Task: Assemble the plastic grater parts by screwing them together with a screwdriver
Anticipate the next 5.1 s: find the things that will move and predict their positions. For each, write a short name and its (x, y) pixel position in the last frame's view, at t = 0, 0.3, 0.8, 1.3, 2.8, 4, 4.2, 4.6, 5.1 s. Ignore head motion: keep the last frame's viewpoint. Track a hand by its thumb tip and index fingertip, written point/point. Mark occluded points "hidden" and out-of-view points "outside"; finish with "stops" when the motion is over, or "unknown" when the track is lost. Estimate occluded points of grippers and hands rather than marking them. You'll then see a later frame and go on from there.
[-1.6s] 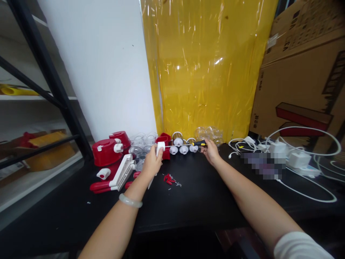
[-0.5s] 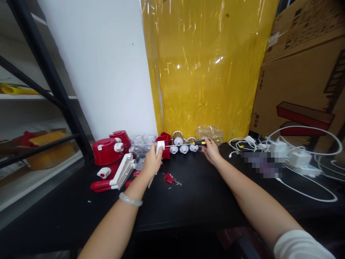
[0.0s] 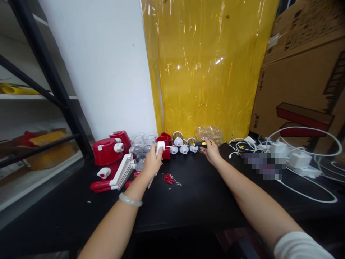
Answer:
right hand: (205, 136)/(206, 142) (206, 135)/(207, 140) (201, 141)/(205, 140) (198, 143)/(202, 144) (205, 143)/(206, 145) (207, 140)/(207, 148) stops

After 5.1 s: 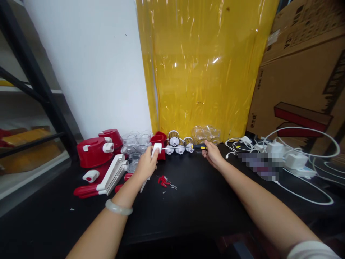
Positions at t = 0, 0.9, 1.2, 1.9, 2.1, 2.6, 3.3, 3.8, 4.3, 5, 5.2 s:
right hand: (203, 139)/(204, 145) (205, 143)/(201, 147) (203, 145)/(202, 145) (203, 140)/(204, 146) (204, 139)/(205, 147) (205, 139)/(206, 148) (205, 139)/(205, 147) (208, 144)/(204, 146) (206, 145)/(205, 145) (206, 137)/(205, 145) (209, 136)/(207, 141)

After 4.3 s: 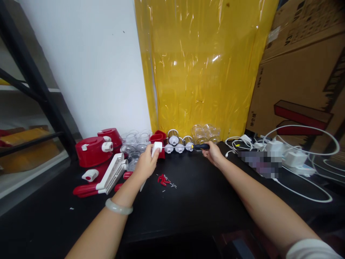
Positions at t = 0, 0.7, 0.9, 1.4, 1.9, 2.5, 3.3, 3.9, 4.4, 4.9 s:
black and yellow screwdriver: (196, 147) (196, 145) (196, 144) (196, 141) (198, 139) (200, 140) (199, 140) (199, 140) (197, 141) (194, 143)
white plastic grater crank handle: (157, 148) (157, 148) (156, 148) (154, 146) (154, 147) (151, 153) (151, 154) (152, 154) (152, 151) (153, 147)
left hand: (158, 149)/(157, 147) (158, 149)/(158, 149) (157, 148)/(158, 150) (154, 146)/(155, 150) (153, 144)/(155, 152) (146, 140)/(157, 154) (149, 141)/(155, 152) (149, 141)/(155, 153) (151, 143)/(155, 153) (155, 147)/(156, 151)
right hand: (206, 144)/(205, 144) (206, 136)/(205, 144) (208, 135)/(207, 140) (208, 136)/(208, 137) (213, 133)/(213, 135) (217, 133)/(215, 135) (216, 134)/(215, 135) (216, 134)/(215, 135) (213, 135)/(211, 136) (206, 136)/(206, 139)

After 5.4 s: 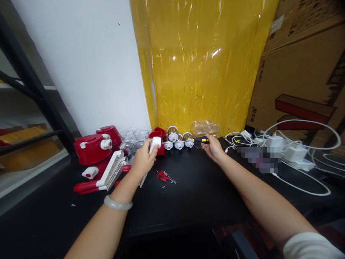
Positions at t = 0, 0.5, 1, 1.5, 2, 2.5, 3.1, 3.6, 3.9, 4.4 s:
black and yellow screwdriver: (195, 140) (200, 145) (191, 150) (193, 153) (198, 148) (206, 139) (208, 139) (207, 139) stops
left hand: (157, 146)/(155, 142) (160, 146)/(155, 142) (163, 148)/(157, 144) (164, 149)/(158, 146) (163, 151)/(158, 144) (171, 159)/(166, 149) (171, 156)/(164, 151) (171, 158)/(164, 147) (170, 158)/(164, 147) (167, 154)/(160, 142)
right hand: (206, 132)/(207, 137) (210, 136)/(210, 137) (200, 140)/(201, 141) (201, 140)/(201, 142) (206, 137)/(206, 139) (220, 129)/(218, 132) stops

